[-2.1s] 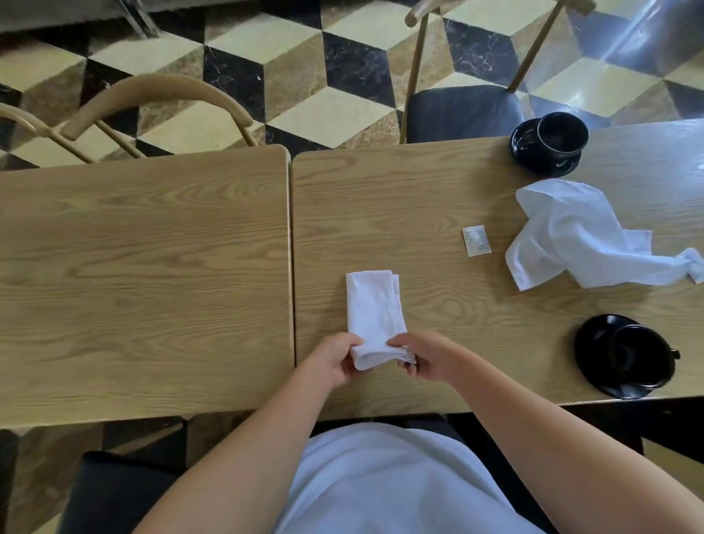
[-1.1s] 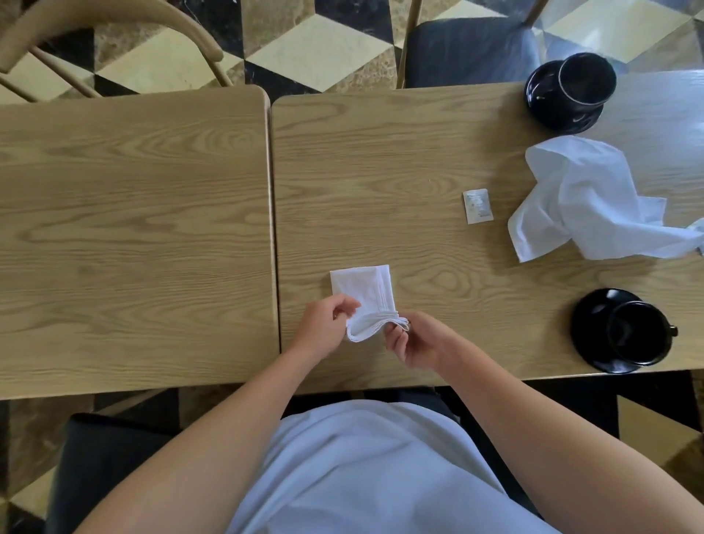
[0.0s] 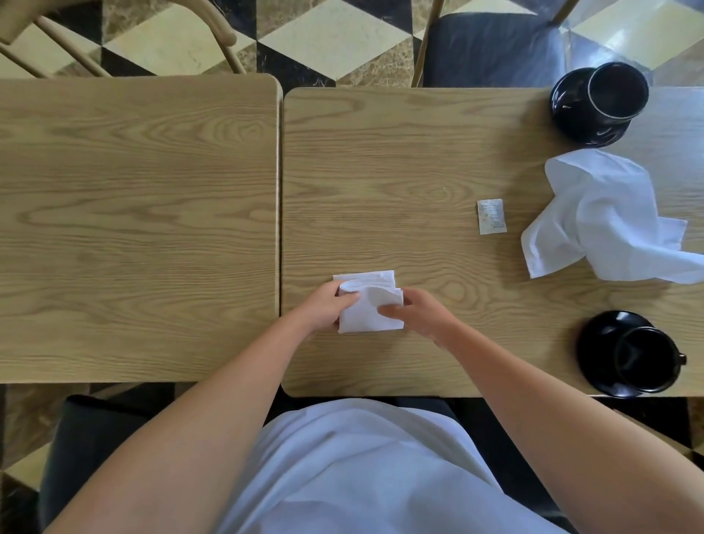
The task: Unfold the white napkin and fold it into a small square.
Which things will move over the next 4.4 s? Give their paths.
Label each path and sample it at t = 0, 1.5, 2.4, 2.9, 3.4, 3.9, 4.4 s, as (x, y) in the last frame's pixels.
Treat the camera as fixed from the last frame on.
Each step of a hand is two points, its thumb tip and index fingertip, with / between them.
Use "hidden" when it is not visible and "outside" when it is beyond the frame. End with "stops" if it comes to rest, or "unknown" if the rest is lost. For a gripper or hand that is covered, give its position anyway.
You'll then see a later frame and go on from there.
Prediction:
white cloth napkin: (368, 303) (364, 293) (364, 291) (366, 300) (375, 300) (461, 363) (517, 362)
left hand: (358, 293)/(365, 290) (358, 284)/(352, 298) (352, 255)/(367, 298) (325, 296)/(323, 295) (365, 310)/(363, 309) (432, 364)/(430, 360) (490, 364)/(492, 365)
right hand: (380, 307)/(380, 305) (364, 292)/(356, 304) (363, 260)/(366, 297) (413, 290)/(412, 296) (385, 304)/(394, 308) (478, 373)/(476, 362) (543, 376)/(542, 370)

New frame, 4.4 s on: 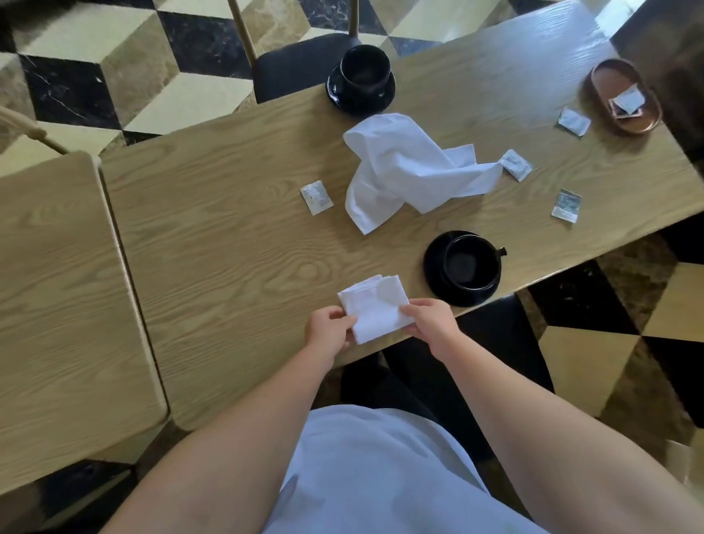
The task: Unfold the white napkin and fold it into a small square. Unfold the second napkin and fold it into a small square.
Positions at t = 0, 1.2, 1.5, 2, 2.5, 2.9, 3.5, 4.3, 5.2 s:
white cloth napkin: (405, 171) (405, 171) (405, 171) (394, 164) (368, 179) (203, 132) (115, 146) (187, 238) (209, 255)
left hand: (354, 319)/(354, 319) (368, 319)/(363, 279) (359, 256)/(355, 252) (392, 201)/(397, 212) (281, 82)/(284, 91) outside outside (80, 350)/(76, 348) (75, 291)/(73, 282)
right hand: (403, 312)/(401, 307) (386, 323)/(375, 285) (415, 232)/(414, 218) (444, 177)/(432, 171) (345, 127)/(349, 116) (274, 111)/(291, 116) (159, 8)/(152, 18) (304, 272)/(286, 269) (277, 215)/(279, 217)

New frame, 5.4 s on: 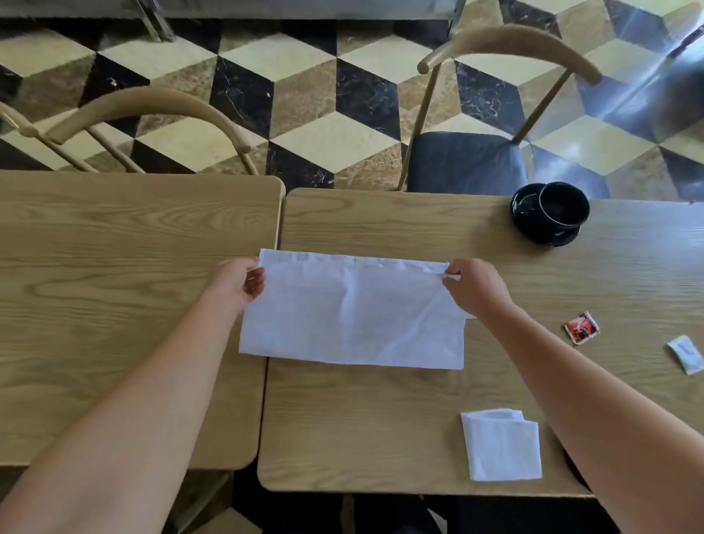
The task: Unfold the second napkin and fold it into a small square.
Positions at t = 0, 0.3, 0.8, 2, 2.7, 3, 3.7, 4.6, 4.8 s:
white cloth napkin: (354, 310) (353, 301) (355, 301) (352, 364) (360, 134) (361, 249) (351, 384) (358, 329) (358, 328)
left hand: (255, 267)/(257, 263) (261, 261)/(263, 261) (285, 264)/(293, 275) (323, 378)/(310, 378) (257, 65)/(263, 32) (292, 262)/(297, 244) (301, 436)/(305, 430) (318, 301)/(309, 302) (319, 304)/(310, 311)
right hand: (451, 276)/(447, 275) (444, 262)/(437, 265) (425, 267)/(430, 254) (423, 350)/(443, 364) (454, 77)/(444, 90) (438, 268)/(430, 279) (417, 443)/(414, 422) (405, 303)/(400, 303) (406, 300)/(400, 301)

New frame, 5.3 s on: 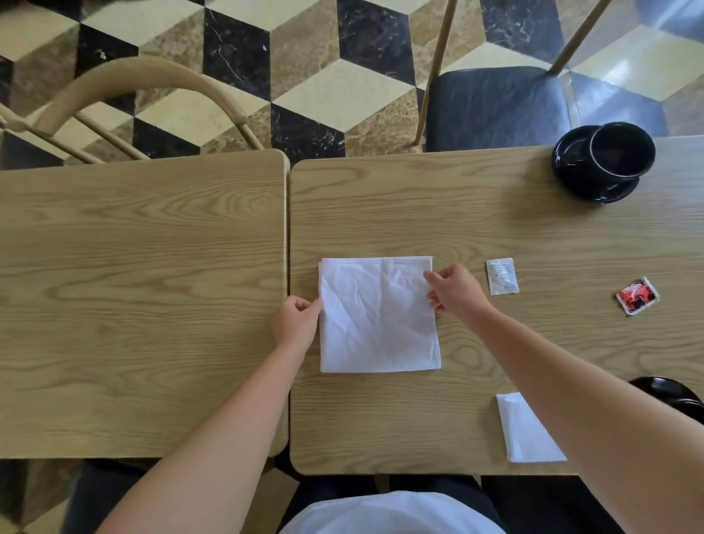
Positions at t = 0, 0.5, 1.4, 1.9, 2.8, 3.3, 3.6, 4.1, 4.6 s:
white cloth napkin: (378, 315) (378, 320) (369, 312) (371, 307) (395, 398) (393, 385) (394, 379) (388, 379) (388, 385)
left hand: (320, 300)/(314, 311) (337, 354)/(322, 363) (299, 291)/(313, 288) (312, 273)/(310, 276) (347, 413)/(337, 416) (340, 368)/(338, 378) (339, 358)/(329, 374) (423, 400)/(437, 427) (425, 407)/(424, 401)
right hand: (427, 272)/(433, 286) (425, 358)/(433, 365) (456, 304)/(450, 280) (442, 299)/(438, 288) (463, 432)/(465, 433) (441, 363)/(456, 370) (441, 357)/(447, 356) (414, 360)/(419, 334) (430, 373)/(436, 369)

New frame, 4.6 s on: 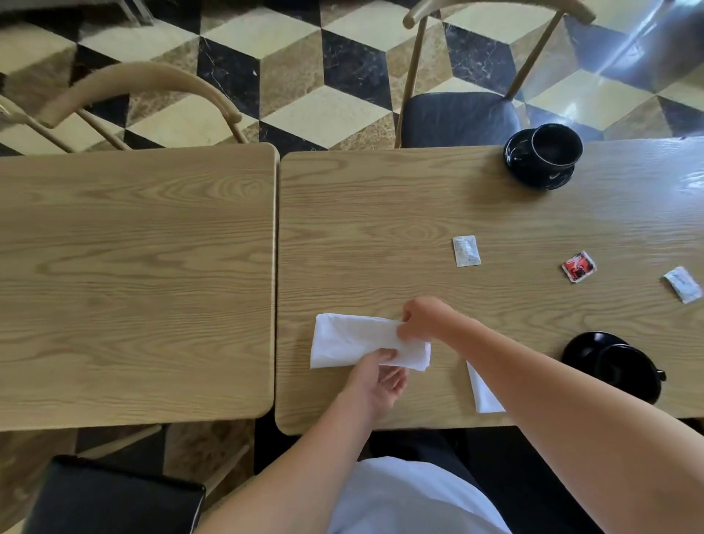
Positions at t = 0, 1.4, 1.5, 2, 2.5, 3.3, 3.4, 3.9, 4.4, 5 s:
white cloth napkin: (367, 341) (366, 340) (366, 341) (367, 335) (364, 304) (362, 309) (362, 308) (363, 310) (389, 305) (562, 257)
left hand: (400, 355)/(399, 353) (352, 351)/(361, 361) (348, 344)/(360, 357) (353, 347)/(348, 350) (355, 328)/(347, 320) (345, 294)/(348, 298) (342, 293)/(344, 299) (346, 309)/(334, 315) (381, 293)/(388, 295) (539, 186)/(528, 226)
right hand: (405, 330)/(411, 329) (381, 352)/(386, 358) (380, 357)/(384, 359) (385, 360)/(387, 359) (389, 319)/(378, 323) (379, 310)/(378, 317) (379, 310)/(381, 318) (373, 304)/(395, 307) (395, 302)/(395, 299) (606, 222)/(567, 243)

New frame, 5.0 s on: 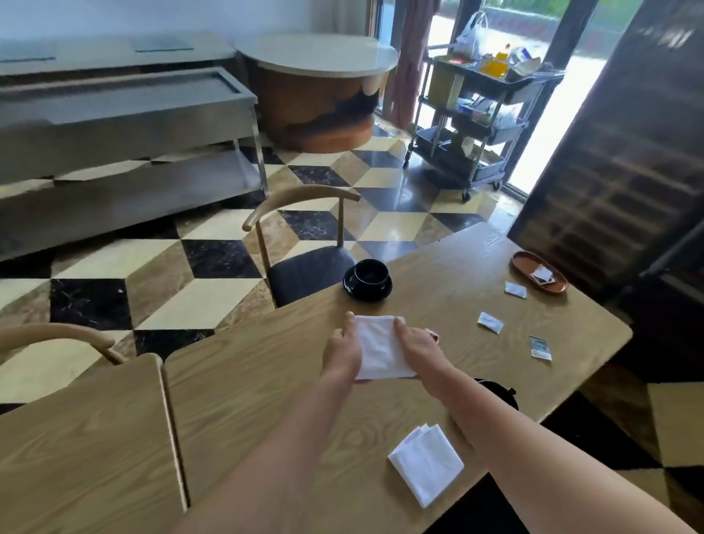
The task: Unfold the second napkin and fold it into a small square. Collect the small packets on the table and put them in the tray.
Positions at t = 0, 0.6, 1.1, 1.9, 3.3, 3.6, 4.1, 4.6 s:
white cloth napkin: (381, 347) (423, 279) (415, 262) (404, 266) (413, 269) stops
small white packet: hidden hidden hidden hidden (348, 358) (356, 355) (394, 356) (396, 339)
left hand: (350, 310)/(361, 334) (401, 275)/(401, 279) (412, 273)/(402, 257) (411, 280)/(403, 265) (347, 366)/(343, 372) (356, 354)/(357, 357) (391, 343)/(401, 344) (399, 347)/(400, 341)
right hand: (397, 314)/(389, 334) (429, 267)/(433, 274) (422, 254)/(424, 262) (411, 265)/(408, 256) (355, 360)/(363, 366) (356, 360)/(365, 362) (428, 340)/(446, 339) (424, 338)/(430, 338)

